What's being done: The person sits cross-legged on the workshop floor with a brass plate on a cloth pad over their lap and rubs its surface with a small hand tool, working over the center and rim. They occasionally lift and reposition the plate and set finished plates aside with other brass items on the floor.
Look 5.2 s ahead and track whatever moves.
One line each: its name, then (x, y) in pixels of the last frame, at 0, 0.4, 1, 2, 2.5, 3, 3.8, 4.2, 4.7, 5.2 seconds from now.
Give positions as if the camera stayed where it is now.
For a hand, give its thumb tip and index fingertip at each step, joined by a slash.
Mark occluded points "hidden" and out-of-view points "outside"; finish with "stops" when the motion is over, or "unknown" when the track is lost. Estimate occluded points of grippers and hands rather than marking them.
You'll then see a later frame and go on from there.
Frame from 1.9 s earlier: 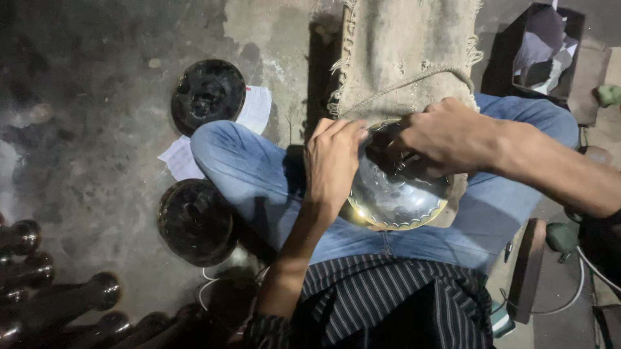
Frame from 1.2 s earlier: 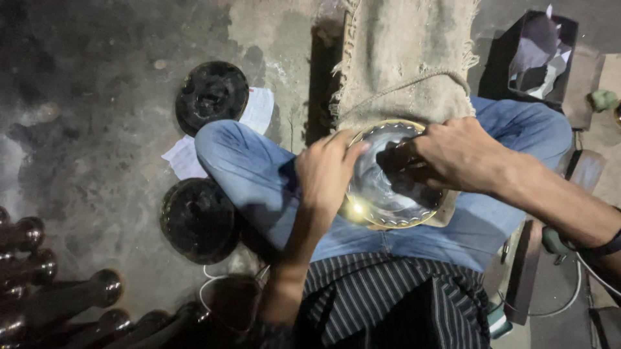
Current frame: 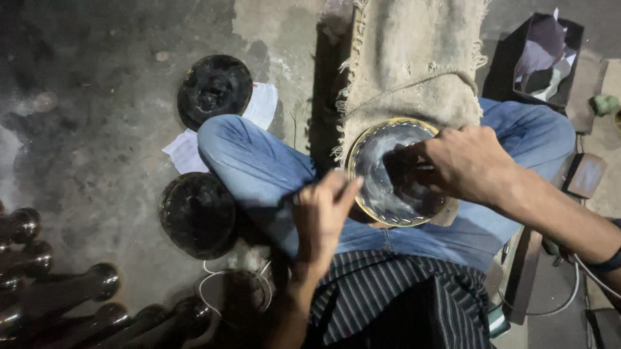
dark round plate with brass rim: (400, 173) (399, 173) (400, 174) (399, 173) (410, 168) (363, 191) (201, 214) (207, 212) stops
dark metal divider tool: (421, 165) (421, 165) (420, 165) (424, 165) (514, 141) (501, 142) (501, 143) (500, 143) (496, 144) (495, 144)
left hand: (360, 177)/(349, 182) (360, 171)/(350, 183) (361, 151)/(350, 155) (353, 182)/(342, 176) (366, 159)/(353, 144) (305, 165)/(309, 157) (173, 184)/(159, 179) (207, 99)/(166, 101) (193, 102)/(180, 105) (194, 101)/(178, 100)
right hand: (432, 186)/(430, 161) (431, 188)/(443, 165) (429, 186)/(419, 158) (435, 186)/(432, 158) (526, 134)/(518, 128) (510, 134)/(505, 126) (509, 133)/(505, 125) (508, 136)/(505, 127) (503, 138)/(502, 127) (500, 138)/(498, 126)

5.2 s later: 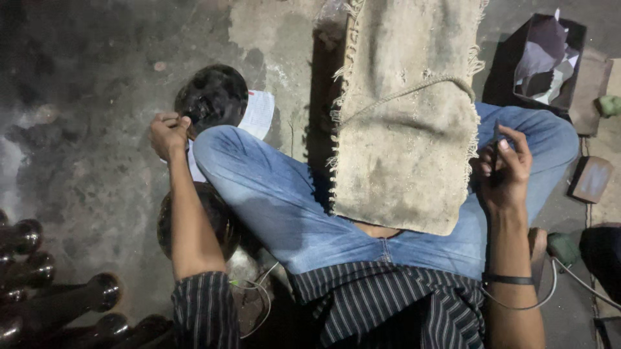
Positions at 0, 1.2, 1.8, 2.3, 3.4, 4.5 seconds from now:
dark round plate with brass rim: (211, 101) (369, 163) (406, 185) (401, 193) (402, 181) (403, 181)
dark metal divider tool: (496, 150) (531, 168) (456, 188) (456, 186) (428, 192) (424, 190)
left hand: (191, 111)/(175, 110) (320, 123)/(313, 122) (374, 163)/(369, 138) (394, 172)/(384, 141) (408, 193)/(365, 138) (403, 198)/(361, 138)
right hand: (501, 144)/(499, 131) (525, 177)/(535, 164) (452, 193)/(457, 176) (454, 192)/(459, 176) (428, 200)/(430, 184) (427, 204)/(422, 185)

